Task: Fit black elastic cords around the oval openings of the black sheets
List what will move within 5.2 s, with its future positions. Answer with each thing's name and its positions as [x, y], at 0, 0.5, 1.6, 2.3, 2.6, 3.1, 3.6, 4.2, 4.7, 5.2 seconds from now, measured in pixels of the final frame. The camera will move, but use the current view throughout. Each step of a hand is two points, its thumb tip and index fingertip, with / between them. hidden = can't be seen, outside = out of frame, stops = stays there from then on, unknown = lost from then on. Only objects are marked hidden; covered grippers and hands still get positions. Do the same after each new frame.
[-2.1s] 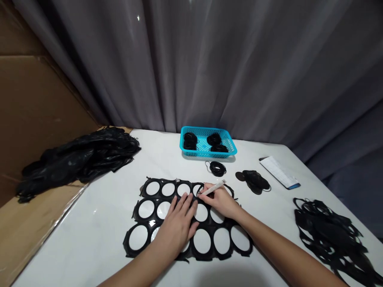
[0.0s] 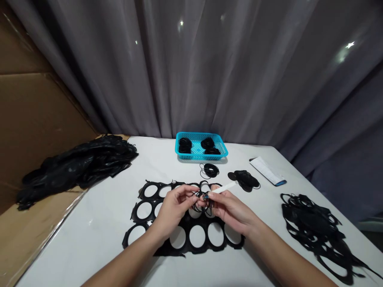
white pen-shaped tool: [222, 189] [230, 208] [211, 206] [205, 220] [239, 183] [216, 236] [213, 255] [206, 202] [195, 235] [192, 279]
thick bunch of black elastic rings: [203, 198] [208, 210] [197, 207] [194, 206] [220, 182] [197, 234] [197, 235] [192, 213] [178, 238] [176, 242]
left hand: [200, 196]/[200, 190] [198, 202]/[196, 201] [183, 242]/[193, 222] [183, 242]/[194, 223] [184, 244]/[194, 226] [184, 272]/[196, 251] [183, 272]/[197, 250] [178, 276]/[185, 252] [173, 283]/[179, 258] [172, 282]/[180, 257]
right hand: [207, 193]/[211, 196] [224, 213]/[227, 215] [196, 214]/[200, 219] [202, 207]/[201, 213] [219, 182]/[227, 190] [201, 243]/[210, 250] [199, 255]/[200, 261] [192, 210]/[199, 213] [180, 248]/[186, 252] [185, 247]/[180, 252]

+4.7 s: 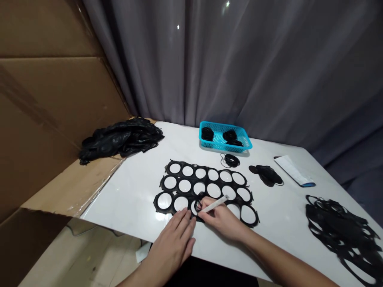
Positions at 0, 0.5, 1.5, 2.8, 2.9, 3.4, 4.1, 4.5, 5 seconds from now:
white pen-shaped tool: [214, 204] [209, 235] [220, 174] [226, 156] [219, 159] [214, 168] [207, 186] [218, 144] [206, 151]
thick bunch of black elastic rings: [199, 204] [196, 207] [205, 175] [209, 162] [205, 164] [200, 170] [198, 172] [202, 153] [192, 158]
left hand: [192, 236]/[198, 220] [191, 236]/[198, 220] [191, 210]/[197, 197] [193, 204]/[196, 190] [195, 197]/[196, 183] [193, 196]/[198, 181] [193, 196]/[198, 181] [195, 198]/[198, 181] [188, 192]/[187, 178]
right hand: [200, 211]/[206, 216] [205, 212]/[200, 215] [204, 177]/[211, 182] [212, 159]/[218, 163] [206, 163]/[211, 167] [202, 171]/[207, 175] [204, 174]/[203, 179] [210, 145]/[214, 148] [192, 157]/[199, 160]

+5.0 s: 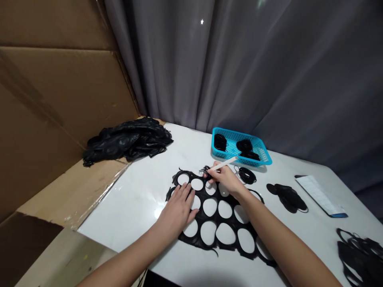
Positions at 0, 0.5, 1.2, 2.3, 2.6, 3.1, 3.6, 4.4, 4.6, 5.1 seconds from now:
white pen-shaped tool: [222, 165] [208, 180] [205, 191] [227, 160] [226, 162] [201, 170] [195, 178] [187, 190] [216, 155] [206, 189]
thick bunch of black elastic rings: [205, 171] [196, 183] [195, 185] [221, 153] [206, 171] [187, 175] [181, 179] [179, 180] [203, 154] [192, 192]
left hand: [198, 209]/[197, 192] [193, 209]/[195, 194] [192, 209]/[196, 194] [190, 210]/[195, 194] [189, 207]/[191, 192] [181, 205]/[183, 190] [181, 205]/[182, 190] [180, 204]/[182, 191] [181, 205]/[181, 191] [187, 227]/[189, 210]
right hand: [206, 170]/[213, 173] [197, 187]/[203, 189] [197, 190]/[201, 196] [222, 159]/[223, 165] [209, 166]/[215, 170] [187, 177]/[194, 180] [182, 185]/[188, 188] [182, 186]/[183, 191] [204, 156]/[206, 162] [194, 195]/[201, 197]

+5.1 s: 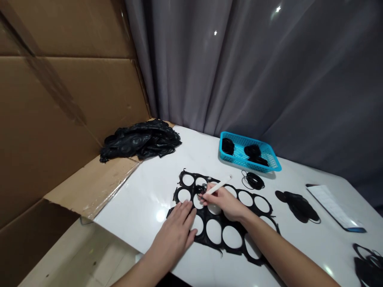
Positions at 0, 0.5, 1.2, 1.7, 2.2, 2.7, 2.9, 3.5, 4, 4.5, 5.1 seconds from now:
white pen-shaped tool: [214, 189] [214, 199] [240, 167] [198, 193] [196, 198] [226, 170] [204, 196] [193, 222] [191, 227] [194, 220] [193, 220]
thick bunch of black elastic rings: [200, 191] [198, 199] [225, 166] [183, 195] [183, 193] [210, 173] [185, 201] [176, 219] stops
left hand: [194, 224]/[197, 208] [190, 229]/[196, 211] [189, 228]/[196, 211] [183, 227]/[182, 208] [182, 227]/[183, 208] [180, 228]/[182, 211] [174, 240]/[179, 230] [171, 253]/[177, 235] stops
right hand: [202, 194]/[209, 196] [201, 205]/[208, 209] [222, 167]/[227, 173] [183, 201]/[191, 205] [183, 204]/[188, 210] [208, 172]/[214, 177] [188, 204]/[196, 207] [180, 228]/[187, 235] stops

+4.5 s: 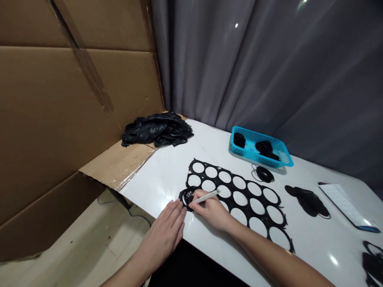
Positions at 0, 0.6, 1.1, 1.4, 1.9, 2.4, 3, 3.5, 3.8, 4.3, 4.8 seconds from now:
white pen-shaped tool: [205, 198] [204, 198] [215, 180] [238, 169] [224, 196] [221, 203] [280, 179] [279, 203] [290, 200] [294, 183] [278, 161]
black sheet with oval holes: [232, 199] [232, 199] [230, 198] [230, 197] [231, 197] [230, 197] [229, 196] [228, 191] stops
thick bunch of black elastic rings: [189, 196] [188, 196] [204, 172] [215, 172] [206, 196] [205, 197] [246, 180] [246, 209] [252, 199] [259, 186] [264, 164]
left hand: [181, 223]/[187, 209] [181, 224]/[188, 209] [181, 222]/[188, 211] [185, 221]/[192, 209] [199, 225]/[205, 213] [198, 225]/[206, 213] [194, 217]/[201, 208] [224, 212]/[231, 192] [260, 213]/[266, 183] [263, 181]/[259, 171] [241, 219]/[261, 215]
right hand: [192, 203]/[199, 208] [192, 202]/[198, 208] [208, 179]/[208, 185] [219, 169]/[225, 175] [210, 203]/[219, 207] [209, 208]/[215, 214] [256, 175]/[264, 183] [264, 205]/[265, 207] [276, 204]/[275, 206] [283, 183]/[282, 187] [267, 162]/[272, 167]

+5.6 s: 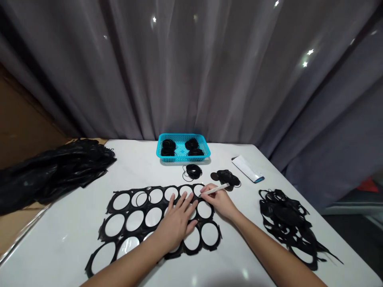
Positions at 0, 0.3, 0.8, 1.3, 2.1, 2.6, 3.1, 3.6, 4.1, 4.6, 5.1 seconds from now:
white pen-shaped tool: [215, 189] [215, 189] [229, 168] [223, 209] [223, 205] [237, 233] [233, 247] [232, 249] [246, 213] [234, 214] [227, 225]
small bunch of thin black elastic rings: hidden hidden [219, 174] [206, 208] [211, 194] [214, 223] [211, 231] [211, 232] [227, 200] [209, 230] [206, 234]
left hand: [195, 219]/[201, 201] [194, 220]/[201, 202] [196, 220]/[201, 205] [195, 238]/[205, 221] [194, 236]/[204, 220] [193, 263]/[209, 247] [193, 262]/[209, 247] [193, 261]/[209, 248] [192, 263]/[209, 251] [211, 236]/[209, 201] [198, 217]/[197, 199]
right hand: [201, 193]/[203, 196] [202, 193]/[205, 197] [222, 172]/[221, 177] [207, 213]/[207, 216] [221, 202]/[216, 200] [216, 232]/[221, 239] [215, 243]/[219, 253] [214, 244]/[219, 254] [236, 209]/[230, 204] [215, 223]/[224, 225] [216, 234]/[219, 231]

